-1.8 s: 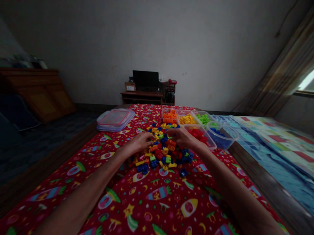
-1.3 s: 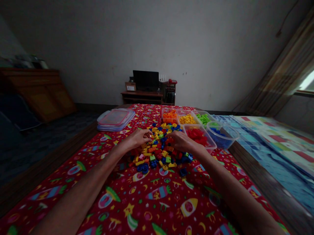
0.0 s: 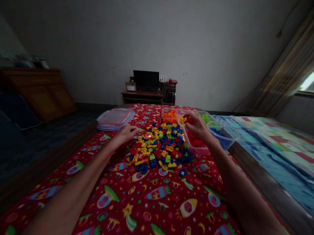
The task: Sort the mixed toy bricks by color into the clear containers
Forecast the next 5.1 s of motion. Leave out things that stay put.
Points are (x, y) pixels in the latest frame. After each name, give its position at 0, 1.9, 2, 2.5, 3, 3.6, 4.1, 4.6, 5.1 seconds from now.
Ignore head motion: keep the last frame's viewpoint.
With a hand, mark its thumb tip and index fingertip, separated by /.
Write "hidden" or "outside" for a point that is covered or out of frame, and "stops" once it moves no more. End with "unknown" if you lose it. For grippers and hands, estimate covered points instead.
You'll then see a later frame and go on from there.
orange toy brick: (149, 136) (149, 136) (149, 136) (149, 136) (149, 136) (149, 136) (148, 135) (159, 122) hidden
left hand: (139, 130)/(137, 135) (143, 136)/(147, 135) (143, 136)/(147, 135) (142, 136)/(147, 135) (142, 137)/(146, 135) (148, 136)/(150, 134) (145, 135)/(148, 135) stops

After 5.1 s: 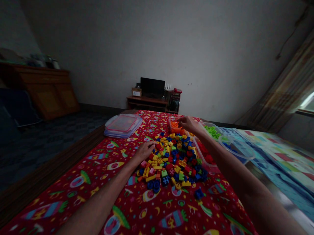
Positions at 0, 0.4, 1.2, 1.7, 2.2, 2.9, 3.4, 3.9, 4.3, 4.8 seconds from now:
small bunch of orange toy bricks: hidden hidden hidden hidden hidden hidden (169, 145) (169, 144) (188, 128) hidden
left hand: (155, 146)/(158, 145) (165, 154)/(166, 144) (165, 148)/(166, 146) (163, 147)/(165, 144) (152, 157)/(156, 157) (167, 144)/(165, 140) (174, 144)/(167, 139) (174, 140)/(169, 139) (154, 130)/(157, 135) (161, 144)/(161, 144)
right hand: (180, 124)/(176, 124) (176, 152)/(171, 148) (183, 164)/(182, 166) (193, 150)/(187, 146) (179, 144)/(176, 146) (166, 150)/(163, 141) (160, 154)/(162, 143) (165, 149)/(165, 145) (185, 131)/(184, 130) (188, 132)/(185, 133)

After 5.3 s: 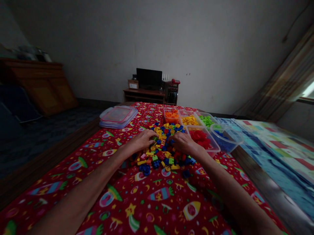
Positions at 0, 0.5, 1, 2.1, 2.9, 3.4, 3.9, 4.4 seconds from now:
left hand: (154, 142)/(158, 139) (157, 143)/(160, 142) (167, 138)/(168, 132) (165, 150)/(167, 143) (160, 138)/(158, 144) (164, 150)/(162, 147) (161, 148)/(161, 149) (163, 149)/(163, 150)
right hand: (174, 143)/(169, 140) (169, 130)/(174, 137) (165, 132)/(171, 141) (186, 140)/(182, 140) (178, 136)/(175, 133) (171, 134)/(178, 141) (170, 136)/(173, 142) (170, 137)/(171, 142)

